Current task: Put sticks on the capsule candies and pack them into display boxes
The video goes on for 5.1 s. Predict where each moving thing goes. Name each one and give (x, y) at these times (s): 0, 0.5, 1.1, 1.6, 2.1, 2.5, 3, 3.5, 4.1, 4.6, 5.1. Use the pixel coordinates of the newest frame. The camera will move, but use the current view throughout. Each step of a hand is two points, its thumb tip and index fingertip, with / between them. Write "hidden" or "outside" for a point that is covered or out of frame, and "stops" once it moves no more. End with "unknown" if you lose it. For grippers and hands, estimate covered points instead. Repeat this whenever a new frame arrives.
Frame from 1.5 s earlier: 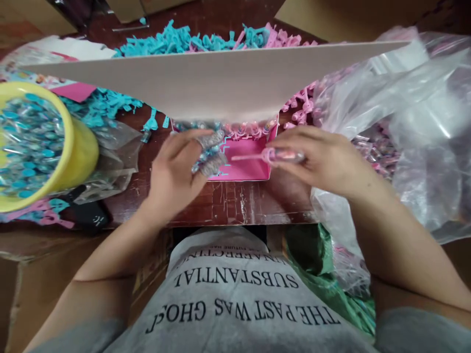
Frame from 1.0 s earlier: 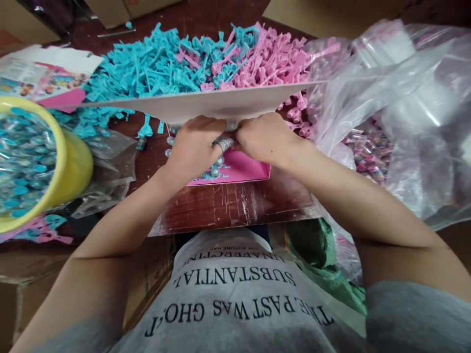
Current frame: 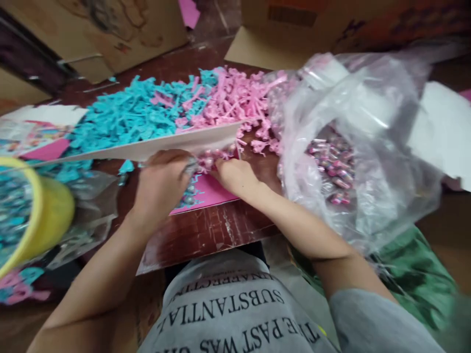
pink plastic stick: hidden hidden (273, 203) (276, 203) (278, 215) (281, 217) (277, 220) (266, 211) (254, 208) (246, 212) (236, 220)
clear capsule candy with pink cap: hidden hidden hidden (337, 194) (295, 216) (294, 217) (288, 221) (279, 209) (262, 194) (258, 198) (256, 210)
clear capsule candy with pink cap: hidden hidden hidden hidden hidden hidden hidden (353, 175) (281, 211) (270, 217) (255, 228)
left hand: (191, 167)/(199, 168) (268, 153)/(269, 143) (265, 190)/(272, 184) (272, 206)/(273, 195) (265, 216)/(269, 221) (278, 220)/(280, 220) (274, 219)/(264, 223) (259, 212)/(262, 215) (267, 221)/(258, 212) (260, 225)/(252, 218) (249, 233)/(246, 230)
right hand: (212, 169)/(215, 166) (342, 171)/(338, 167) (336, 194)/(334, 184) (328, 200)/(334, 187) (299, 221)/(290, 213) (299, 225)/(295, 216) (293, 228)/(286, 218) (337, 178)/(335, 173) (291, 217)/(285, 203) (270, 225)/(266, 213) (264, 235)/(254, 230)

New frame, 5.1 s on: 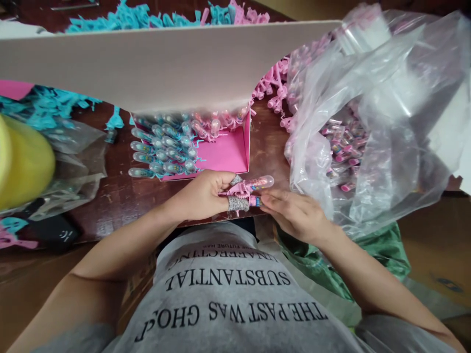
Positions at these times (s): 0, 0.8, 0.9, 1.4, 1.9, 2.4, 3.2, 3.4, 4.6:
pink plastic stick: (239, 191) (230, 135) (229, 133) (230, 132) hidden hidden hidden hidden hidden
clear capsule candy with pink cap: (262, 182) (238, 121) (240, 115) hidden hidden hidden hidden hidden hidden
clear capsule candy with pink cap: (258, 201) (246, 132) (236, 130) (228, 120) hidden hidden hidden hidden hidden
pink plastic stick: hidden hidden hidden hidden hidden (282, 99) (266, 133) (286, 162) (295, 167)
clear capsule candy with pink cap: hidden hidden hidden hidden hidden hidden (341, 166) (341, 171) (309, 179)
left hand: (252, 204)/(248, 202) (197, 134)/(217, 129) (197, 134)/(215, 132) (198, 136)/(218, 131) (222, 121)/(225, 132) (291, 132)/(298, 118) (292, 141)/(293, 135) (279, 164)/(282, 152) (293, 182)/(292, 174)
right hand: (264, 209)/(257, 203) (233, 132)/(244, 132) (226, 123)/(243, 130) (235, 128)/(234, 114) (241, 119)/(236, 116) (358, 141)/(368, 130) (334, 174)/(337, 158) (333, 177)/(337, 168) (311, 186)/(307, 175)

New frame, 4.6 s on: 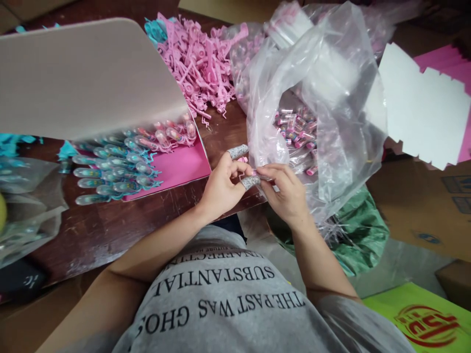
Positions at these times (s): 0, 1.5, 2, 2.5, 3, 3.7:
pink plastic stick: (244, 165) (234, 189) (228, 184) (210, 185) (205, 194) (186, 209)
clear capsule candy with pink cap: (258, 174) (246, 185) (242, 182) (216, 171) (216, 177) (206, 198)
clear capsule candy with pink cap: hidden hidden hidden (313, 169) (228, 196) (206, 209)
left hand: (250, 179)/(242, 171) (224, 191)/(231, 194) (221, 185)/(229, 181) (216, 191)/(217, 184) (216, 200)/(216, 198) (188, 209)/(189, 209)
right hand: (263, 179)/(254, 170) (245, 191)/(237, 182) (244, 190)/(245, 177) (306, 163)/(302, 159) (232, 205)/(218, 192) (197, 218)/(197, 204)

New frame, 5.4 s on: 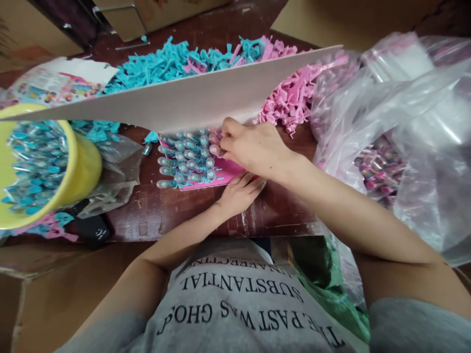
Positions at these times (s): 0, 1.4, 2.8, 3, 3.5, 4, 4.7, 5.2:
pink plastic stick: hidden hidden (274, 207) (277, 208) (272, 210) (272, 212) (272, 204) (258, 202)
clear capsule candy with pink cap: hidden hidden (311, 209) (297, 212) (293, 212) (286, 214) (282, 194) (268, 192)
left hand: (253, 189)/(263, 185) (291, 120)/(296, 117) (276, 212)/(275, 198) (285, 212)/(281, 209) (270, 215)/(271, 217) (259, 210)/(264, 218) (277, 217)/(275, 207) (268, 214)/(266, 192)
right hand: (219, 144)/(221, 145) (386, 181)/(384, 171) (312, 217)/(310, 204) (296, 220)/(292, 207) (297, 218)/(291, 207) (292, 220)/(283, 210) (307, 214)/(303, 187) (364, 175)/(356, 168)

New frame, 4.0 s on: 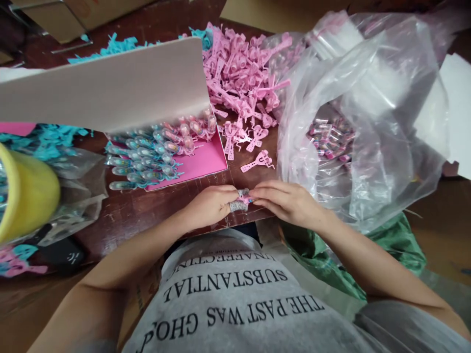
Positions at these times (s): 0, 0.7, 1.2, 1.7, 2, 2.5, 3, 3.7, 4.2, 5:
pink plastic stick: (244, 199) (241, 192) (229, 192) (225, 184) (224, 190) (212, 196) (213, 195) (214, 192) (206, 193) (207, 146)
clear capsule candy with pink cap: (255, 198) (249, 181) (237, 180) (230, 172) (232, 179) (222, 184) (224, 185) (227, 181) (219, 185) (212, 122)
clear capsule candy with pink cap: hidden hidden (325, 145) (303, 163) (241, 193) (226, 201) (227, 200) (230, 194) (221, 196) (212, 139)
left hand: (232, 199)/(237, 206) (247, 202)/(246, 194) (239, 202)/(236, 181) (233, 193)/(234, 185) (234, 201)/(234, 198) (220, 208)/(223, 204) (221, 206)/(222, 204) (217, 199)/(217, 194) (209, 198)/(208, 197) (180, 149)/(188, 155)
right hand: (258, 203)/(249, 195) (269, 193)/(261, 169) (314, 149)/(309, 144) (305, 174)/(300, 157) (244, 197)/(237, 188) (237, 207)/(225, 201) (235, 204)/(223, 198) (227, 200)/(225, 184) (224, 195)/(224, 198) (206, 150)/(214, 146)

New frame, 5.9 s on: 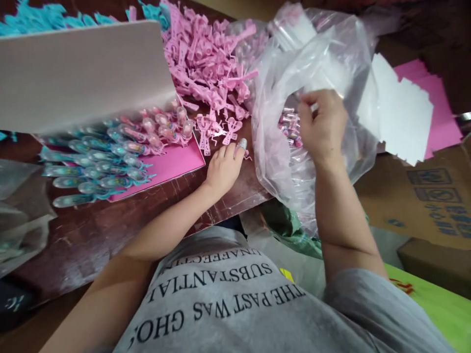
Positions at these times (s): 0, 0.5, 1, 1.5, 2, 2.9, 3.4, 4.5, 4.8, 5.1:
pink plastic stick: (245, 153) (228, 175) (231, 183) (227, 178) (216, 182) (182, 195) (163, 163) hidden hidden hidden
clear capsule candy with pink cap: hidden (269, 153) (240, 179) (231, 166) (222, 167) (195, 180) (185, 150) hidden hidden hidden
clear capsule candy with pink cap: hidden hidden hidden (284, 121) (239, 177) (204, 197) (186, 155) hidden hidden hidden
pink plastic stick: (231, 129) (231, 129) (231, 129) (231, 129) (231, 129) (231, 129) hidden hidden (236, 121) (236, 132)
left hand: (236, 158)/(242, 152) (225, 181)/(230, 180) (227, 185)/(232, 187) (226, 183)/(229, 184) (229, 188)/(224, 187) (190, 204)/(188, 203) (129, 192)/(122, 178) (198, 169)/(202, 165) (232, 134)/(239, 128) (225, 150)/(233, 136)
right hand: (297, 106)/(293, 103) (272, 158)/(269, 139) (237, 178)/(238, 179) (281, 121)/(283, 123) (248, 182)/(244, 169) (208, 201)/(210, 196) (174, 169)/(165, 164) (226, 121)/(220, 98) (286, 130)/(284, 126) (281, 141)/(278, 131)

